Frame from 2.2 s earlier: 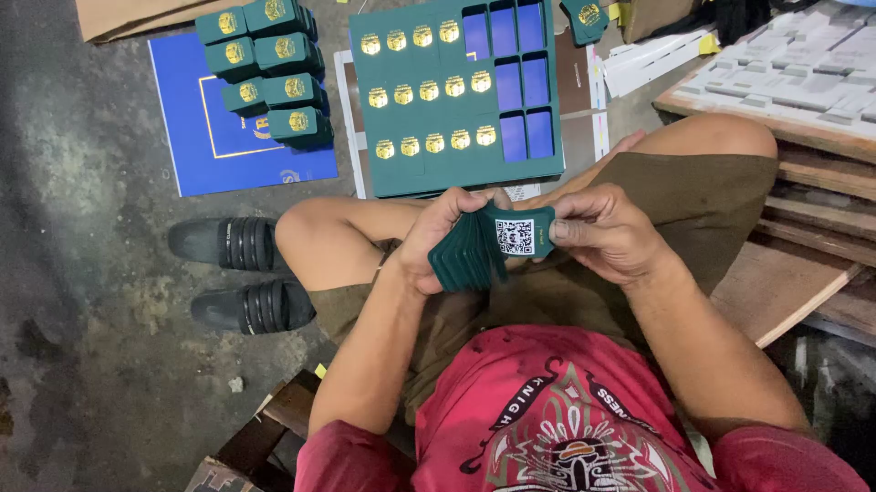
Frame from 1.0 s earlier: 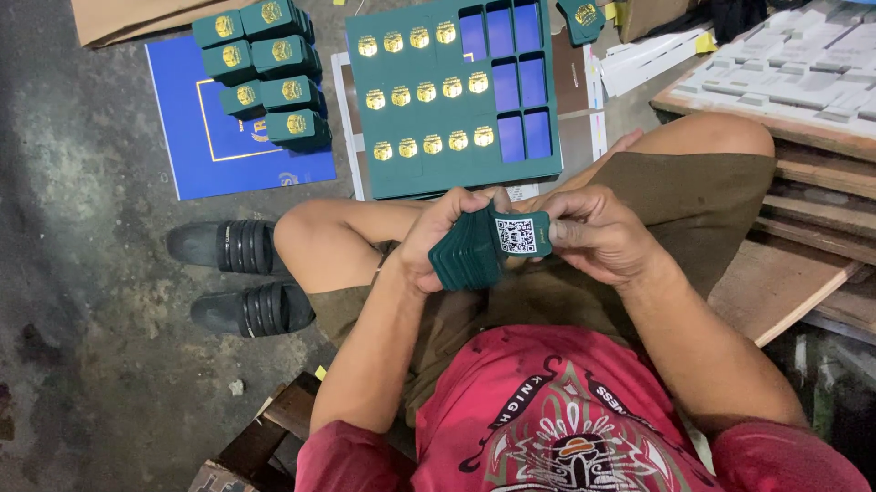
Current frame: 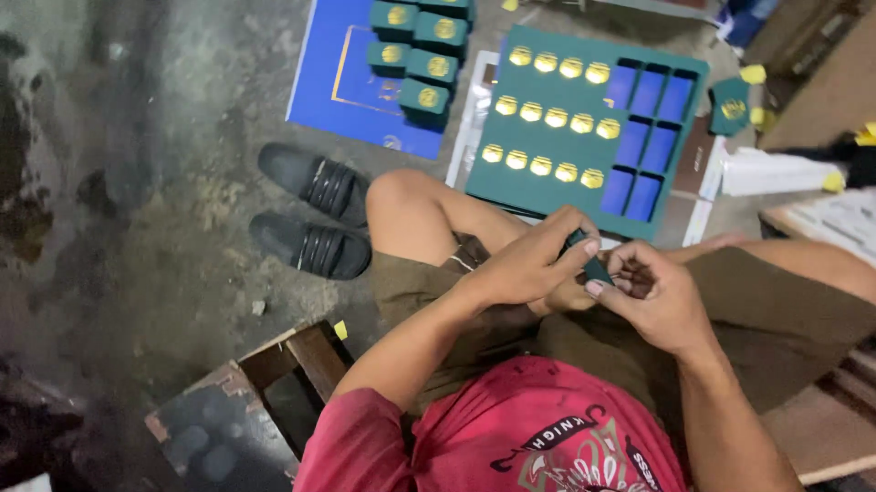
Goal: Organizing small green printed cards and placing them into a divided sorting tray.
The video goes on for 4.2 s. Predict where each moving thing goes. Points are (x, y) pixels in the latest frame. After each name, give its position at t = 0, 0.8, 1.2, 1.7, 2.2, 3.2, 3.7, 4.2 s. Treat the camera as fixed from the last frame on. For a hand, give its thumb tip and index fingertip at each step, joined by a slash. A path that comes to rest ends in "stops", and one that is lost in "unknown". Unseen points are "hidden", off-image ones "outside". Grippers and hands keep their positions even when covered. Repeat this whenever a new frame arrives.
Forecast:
stack of green printed cards: (586, 260) (429, 130) (356, 49) (372, 57) (374, 63) (374, 58) (387, 64) (387, 64)
left hand: (590, 249)/(591, 240) (409, 128)/(404, 112) (340, 52)/(337, 43) (353, 55)/(352, 52) (360, 52)/(355, 57) (366, 48)/(367, 51) (370, 39)/outside (637, 188)/(607, 120)
right hand: (594, 288)/(611, 276) (548, 234)/(561, 190) (573, 221)/(581, 177) (573, 214)/(578, 173) (569, 208)/(572, 171) (570, 209)/(573, 174) (628, 193)/(642, 162) (607, 139)/(621, 139)

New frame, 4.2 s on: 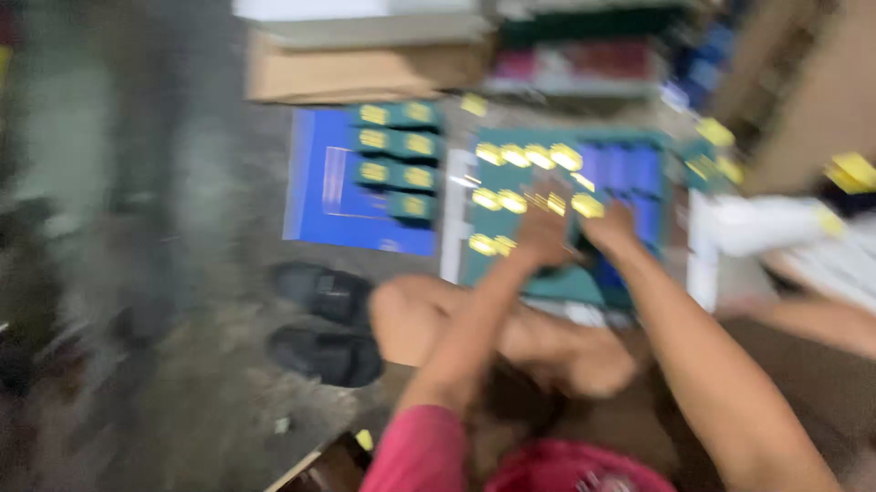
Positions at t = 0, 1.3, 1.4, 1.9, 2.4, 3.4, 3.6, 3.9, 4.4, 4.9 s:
stack of green printed cards: (589, 212) (574, 216) (575, 216) (571, 217) (570, 218) (577, 219) (576, 217) (569, 222) (566, 216) (568, 226)
left hand: (602, 267)/(568, 205) (577, 249)/(552, 195) (580, 252)/(554, 195) (582, 253)/(552, 194) (584, 254)/(554, 193) (576, 258)/(550, 192) (572, 261)/(548, 195) (592, 243)/(556, 187) (575, 214)/(555, 214) (572, 208)/(556, 212)
right hand: (582, 214)/(598, 210) (583, 214)/(594, 213) (585, 213)/(586, 211) (586, 196)/(584, 211) (587, 194)/(581, 205) (591, 194)/(587, 199) (593, 195)/(582, 202) (587, 200)/(576, 211) (585, 199)/(572, 211) (591, 194)/(585, 205)

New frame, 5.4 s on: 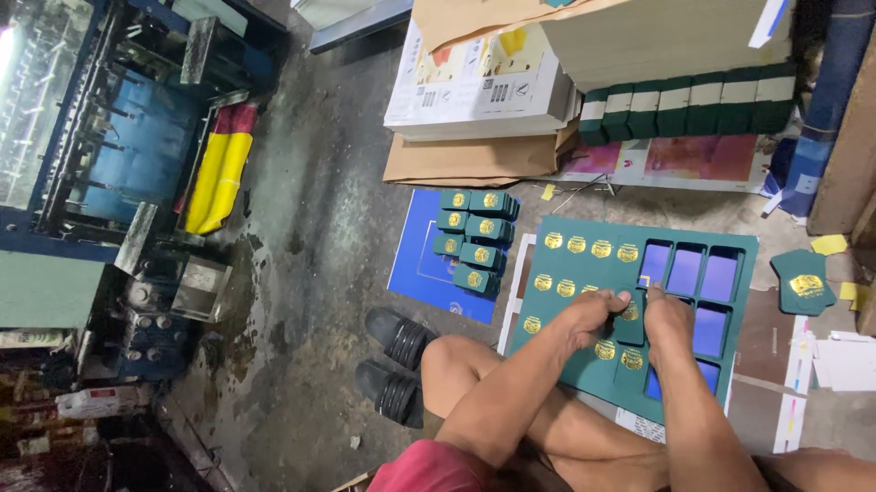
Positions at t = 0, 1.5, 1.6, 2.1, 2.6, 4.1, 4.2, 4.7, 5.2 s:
stack of green printed cards: (630, 317) (613, 289) (604, 300) (584, 353) (578, 406) (570, 442) (571, 427) (592, 449) (574, 477)
left hand: (630, 295)/(616, 296) (608, 296)/(606, 301) (616, 318)/(606, 323) (565, 357)/(563, 349) (577, 395)/(569, 354) (585, 417)/(582, 372) (561, 381)/(577, 380) (577, 406)/(600, 433) (582, 437)/(599, 486)
right hand: (654, 281)/(649, 299) (623, 284)/(656, 251) (608, 293)/(642, 253) (602, 373)/(615, 308) (583, 430)/(595, 380) (584, 460)/(624, 383) (595, 477)/(596, 410) (605, 464)/(609, 461) (628, 483)/outside

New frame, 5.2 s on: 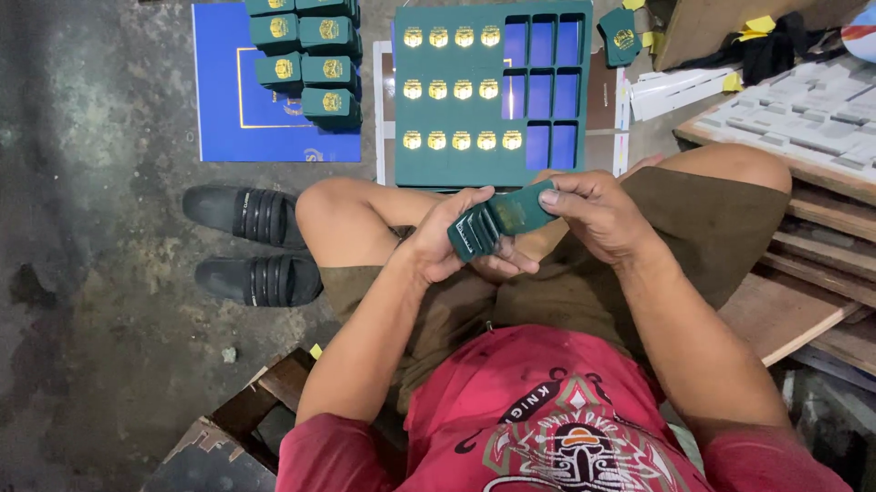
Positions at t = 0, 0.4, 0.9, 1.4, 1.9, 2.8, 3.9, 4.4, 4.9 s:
stack of green printed cards: (495, 221) (495, 226) (491, 222) (492, 205) (486, 208) (491, 228) (487, 237) (497, 221) (499, 229)
left hand: (493, 187)/(514, 223) (486, 181)/(501, 232) (467, 177)/(498, 193) (457, 219)/(485, 168) (462, 175)/(471, 185) (472, 188)/(494, 192) (473, 199)/(494, 203) (470, 189)/(490, 191) (474, 193)/(498, 191)
right hand: (544, 195)/(539, 212) (556, 198)/(545, 195) (549, 192)/(530, 207) (525, 220)/(509, 189) (513, 220)/(505, 197) (533, 224)/(525, 213) (546, 222)/(542, 221) (535, 213)/(525, 196) (538, 233)/(533, 202)

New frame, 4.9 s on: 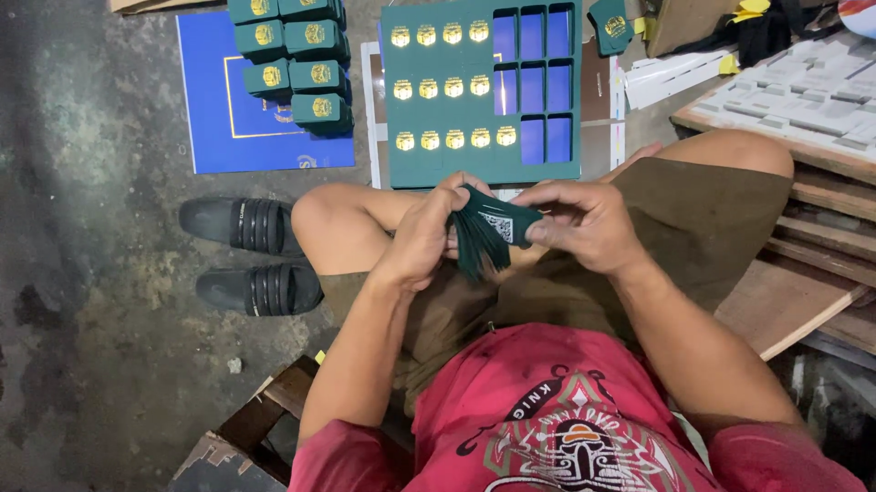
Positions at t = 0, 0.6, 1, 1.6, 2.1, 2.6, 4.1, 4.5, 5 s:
right hand: (531, 232)/(525, 200) (550, 210)/(534, 206) (551, 208)/(536, 207) (554, 205)/(540, 212) (555, 210)/(538, 215) (552, 209)/(531, 211) (545, 210)/(537, 205) (552, 206)/(542, 208) (551, 208)/(539, 213)

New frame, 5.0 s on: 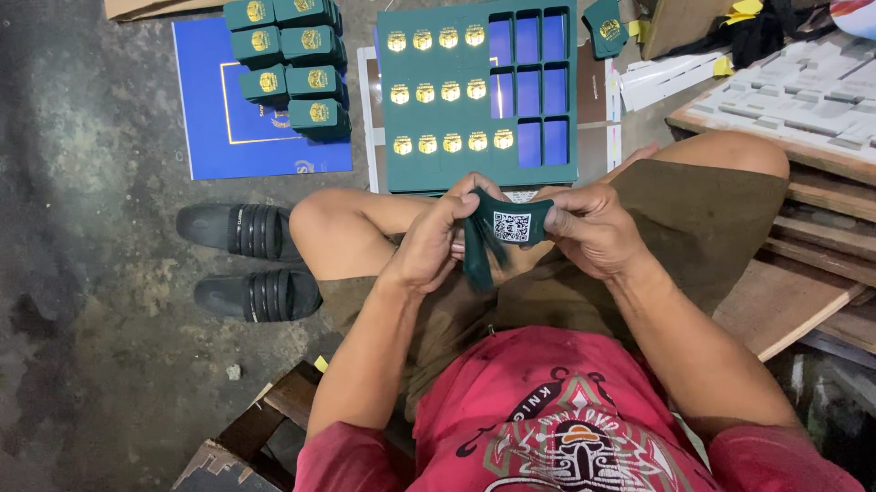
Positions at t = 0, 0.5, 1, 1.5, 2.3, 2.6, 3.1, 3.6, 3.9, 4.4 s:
stack of green printed cards: (498, 228) (496, 232) (492, 233) (493, 233) (495, 206) (475, 229) (436, 228) (320, 149) (233, 78) (244, 80)
left hand: (476, 197)/(497, 195) (466, 204)/(498, 201) (464, 205)/(496, 204) (463, 205)/(495, 202) (467, 176)/(478, 174) (457, 231)/(460, 223) (420, 226)/(415, 202) (301, 151)/(303, 156) (210, 82)/(204, 78) (223, 79)/(216, 81)
right hand: (548, 209)/(536, 215) (550, 210)/(538, 218) (550, 207)/(532, 216) (549, 206)/(528, 215) (532, 210)/(511, 190) (493, 254)/(494, 225) (451, 246)/(443, 224) (424, 195)/(401, 152) (452, 179)/(437, 131) (446, 175)/(434, 128)

